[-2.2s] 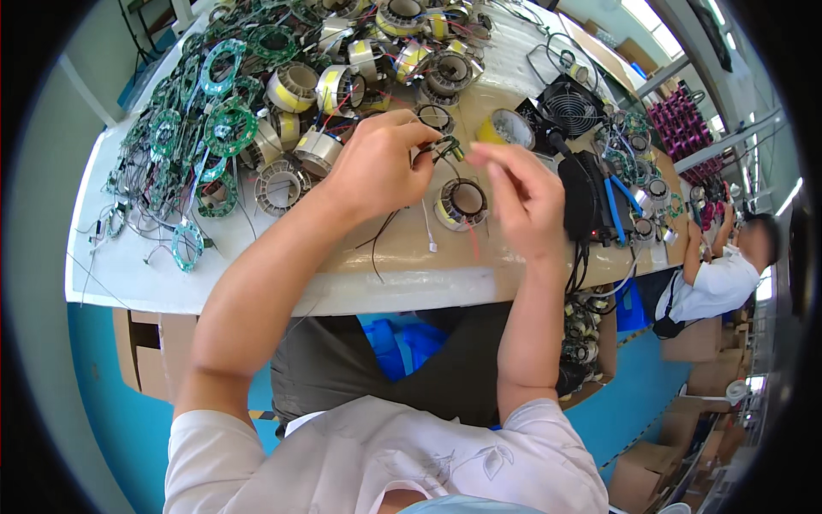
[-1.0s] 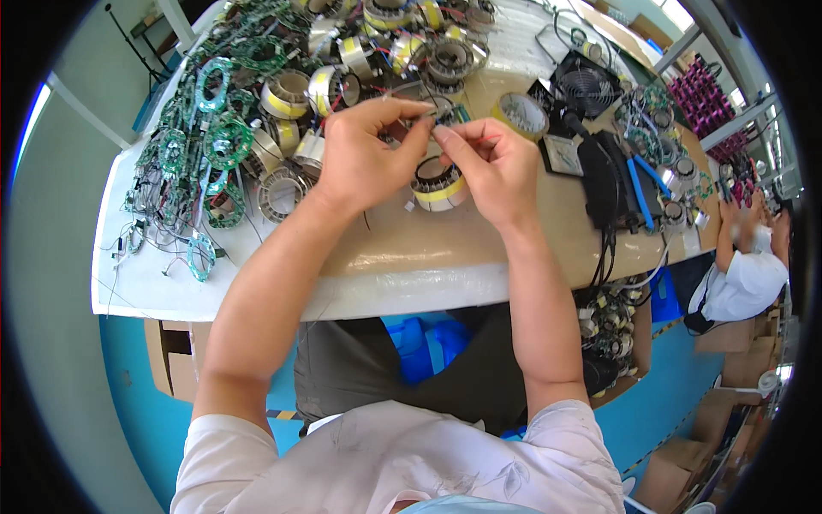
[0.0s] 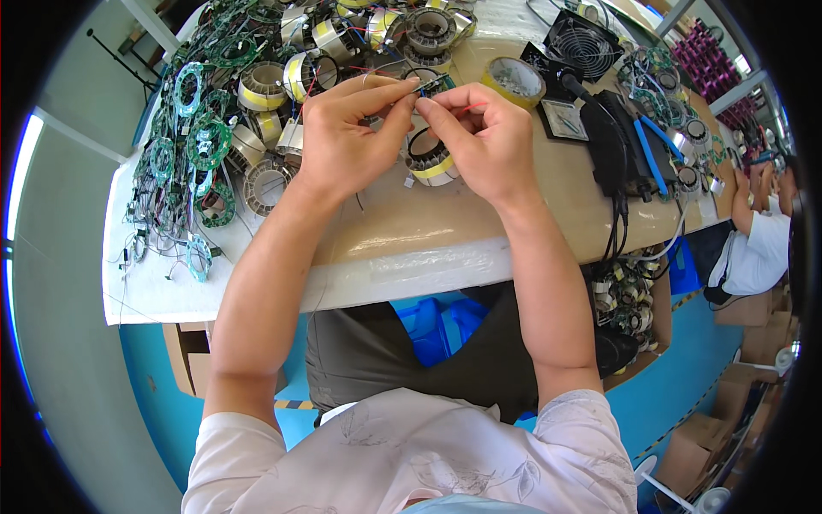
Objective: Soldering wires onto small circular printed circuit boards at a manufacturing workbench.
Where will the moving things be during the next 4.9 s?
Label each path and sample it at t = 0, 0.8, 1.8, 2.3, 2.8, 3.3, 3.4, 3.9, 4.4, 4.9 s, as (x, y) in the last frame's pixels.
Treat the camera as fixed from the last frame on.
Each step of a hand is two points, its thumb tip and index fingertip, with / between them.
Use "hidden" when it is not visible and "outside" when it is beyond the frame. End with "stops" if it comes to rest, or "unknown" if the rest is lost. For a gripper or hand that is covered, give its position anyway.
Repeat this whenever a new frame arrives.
green ring circuit board with wires: (430, 86) (426, 85) (437, 83) (433, 74) (451, 103) stops
yellow-taped motor stator: (434, 157) (433, 160) (434, 162) (446, 139) (452, 152) stops
left hand: (407, 98)/(412, 81) (411, 87)/(408, 96) (417, 96)/(416, 92) (428, 102)/(435, 87) (451, 133)/(451, 120) (452, 126)/(440, 88) (435, 120)/(409, 84) (420, 100)/(416, 72) (424, 109)/(416, 104) (425, 125)/(419, 117)
right hand: (424, 106)/(430, 109) (443, 88)/(444, 86) (443, 97)/(450, 97) (464, 96)/(465, 92) (485, 87)/(479, 79) (480, 94)/(472, 90) stops

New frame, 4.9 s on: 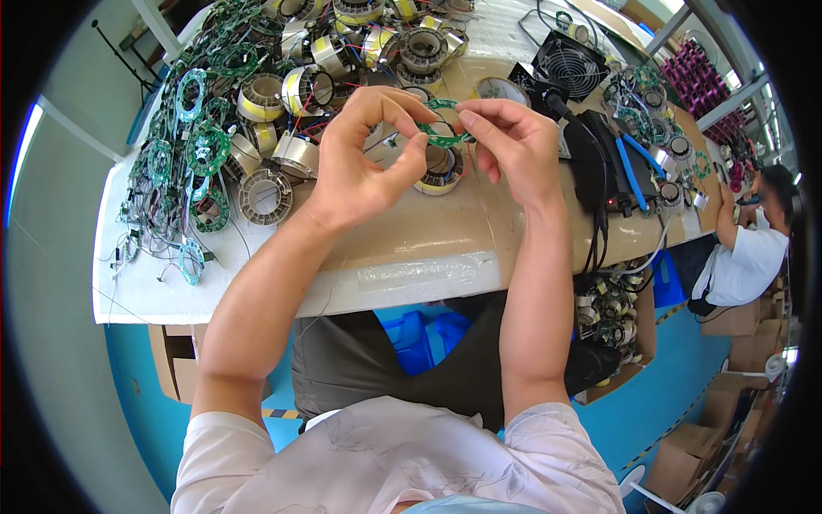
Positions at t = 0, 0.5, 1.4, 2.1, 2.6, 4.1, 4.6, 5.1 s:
black soldering iron: (559, 107) (559, 107) (593, 174) (540, 201) (537, 202) (539, 148) (487, 128) (558, 170)
thin solder wire: hidden hidden (340, 272) (353, 257) (352, 257) (347, 271) stops
left hand: (414, 141)/(408, 134) (425, 145)/(416, 138) (426, 147)/(416, 140) (419, 147)/(416, 140) (419, 146)/(416, 144) (424, 147)/(415, 144) (432, 150)/(423, 142) (430, 143)/(421, 142)
right hand: (466, 116)/(460, 110) (471, 112)/(467, 100) (618, 189)/(612, 174) (535, 194)/(545, 188) (533, 194)/(541, 190) (507, 140)/(515, 117) (468, 139)/(462, 118) (554, 183)/(560, 149)

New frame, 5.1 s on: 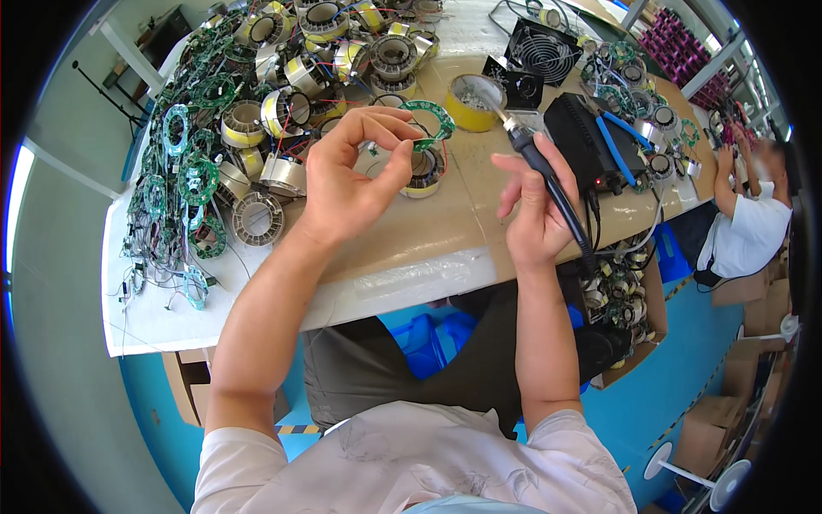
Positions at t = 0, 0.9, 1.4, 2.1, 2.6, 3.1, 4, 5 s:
black soldering iron: (534, 157) (529, 191) (526, 188) (529, 189) (528, 191) (569, 160) (532, 93) (532, 93)
thin solder wire: (340, 280) (348, 265) (347, 265) (347, 266) (346, 270) (337, 290) (339, 294) (338, 306)
left hand: (406, 149)/(396, 149) (402, 151)/(392, 149) (401, 152)/(394, 149) (403, 151)/(393, 148) (401, 153)/(392, 151) (406, 147)/(395, 147) (387, 139)/(376, 142) (394, 148)/(408, 133)
right hand: (533, 170)/(536, 135) (538, 193)/(530, 170) (534, 190)/(527, 170) (537, 190)/(530, 172) (538, 192)/(529, 171) (569, 152)/(565, 141) (442, 149)/(449, 147) (438, 66)/(431, 48)

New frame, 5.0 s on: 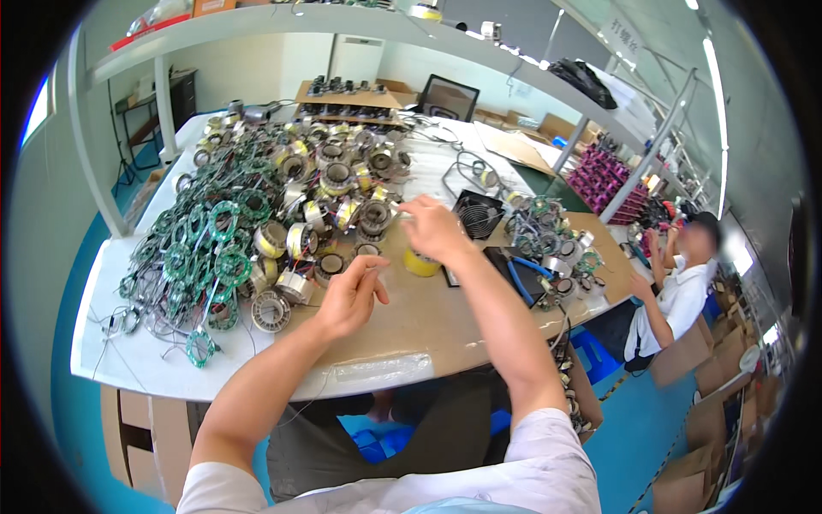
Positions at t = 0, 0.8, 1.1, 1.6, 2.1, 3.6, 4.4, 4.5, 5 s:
yellow-taped motor stator: (375, 216) (443, 195) (426, 230) (384, 291) (388, 288) (397, 295) (397, 295) (397, 295) (399, 307)
green ring circuit board with wires: hidden hidden hidden hidden hidden (335, 268) (366, 262) stops
thin solder wire: (321, 385) (328, 383) (329, 379) hidden hidden (280, 347) (298, 356) (299, 356) (303, 367)
left hand: (377, 279)/(387, 270) (379, 286)/(396, 289) (359, 267)/(376, 265) (357, 260)/(359, 257) (253, 204)/(218, 214) (345, 243)/(345, 242) (363, 254)/(362, 252) (356, 250)/(355, 249) (359, 269)/(356, 259)
right hand: (411, 223)/(408, 208) (443, 210)/(448, 195) (446, 240)/(444, 228) (405, 297)/(394, 284) (388, 307)/(381, 265) (412, 292)/(401, 258) (405, 251)/(392, 246) (395, 275)/(391, 264) (419, 303)/(401, 289)

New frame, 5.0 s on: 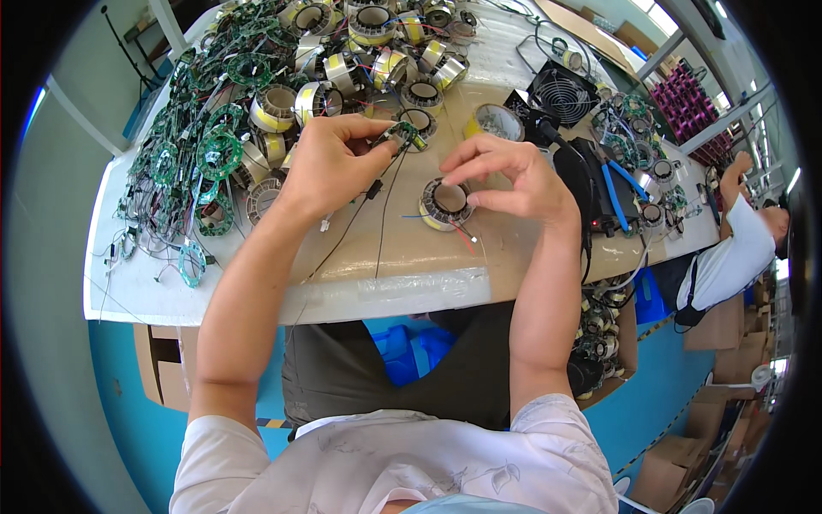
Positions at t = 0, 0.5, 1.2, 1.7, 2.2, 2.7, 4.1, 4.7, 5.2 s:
green ring circuit board with wires: (402, 136) (408, 144) (405, 154) (386, 191) (389, 180) (392, 159) (397, 146) (398, 133) (412, 135)
left hand: (392, 148)/(389, 134) (403, 153)/(401, 138) (396, 163)/(400, 140) (391, 193)/(392, 186) (400, 176)/(392, 173) (404, 168)/(400, 162) (387, 159)/(406, 137) (394, 140)/(392, 118) (402, 148)/(403, 126)
right hand: (474, 200)/(451, 179) (461, 239)/(444, 227) (439, 201)/(429, 191) (426, 194)/(422, 189) (415, 187)/(432, 167) (438, 230)/(431, 218) (413, 159)/(433, 132) (422, 152)/(412, 130) (414, 154)/(416, 145)

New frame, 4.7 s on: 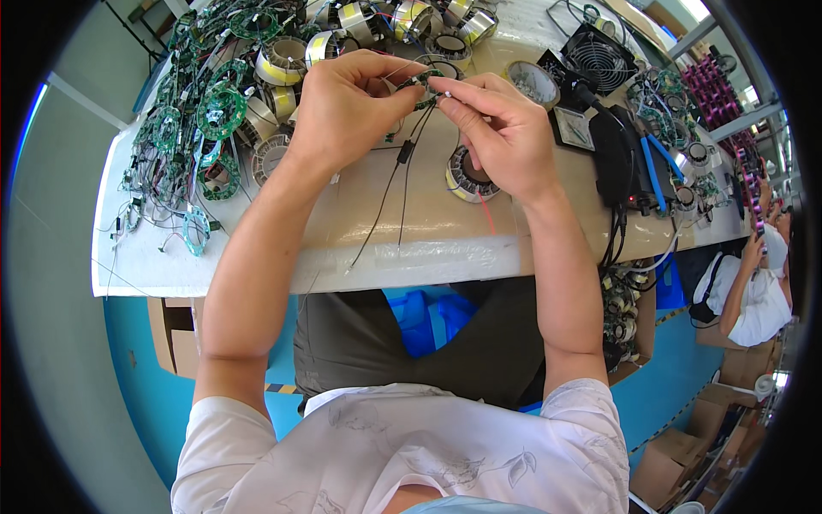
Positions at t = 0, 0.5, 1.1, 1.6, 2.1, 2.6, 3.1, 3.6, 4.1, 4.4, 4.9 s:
yellow-taped motor stator: (473, 175) (473, 175) (473, 175) (473, 175) (473, 175) (473, 175) (470, 168) (472, 157) (450, 131) (440, 146) (442, 147)
green ring circuit board with wires: (421, 85) (437, 87) (444, 85) (446, 90) (447, 92) (446, 91) (447, 102) (456, 90) (440, 68) (444, 75) (448, 76)
thin solder wire: (327, 247) (336, 250) (341, 246) (347, 252) (351, 258) (349, 255) (345, 260) (343, 252) (338, 254) (343, 237) (345, 240)
left hand: (417, 92)/(414, 70) (426, 101)/(426, 78) (428, 103)/(432, 81) (431, 104)/(434, 81) (437, 110)/(438, 90) (435, 106)/(436, 87) (445, 105)/(437, 91) (442, 100)/(443, 83) (418, 65)/(426, 61) (418, 69)/(427, 67) (420, 78)/(428, 71)
right hand: (448, 106)/(437, 81) (439, 108)/(441, 98) (446, 102)/(446, 100) (448, 108)/(450, 99) (448, 111)/(453, 108) (449, 112)/(451, 103) (474, 190)/(467, 168) (485, 143)/(482, 133) (444, 88)/(444, 82) (443, 95)/(442, 92) (444, 97)/(444, 96)

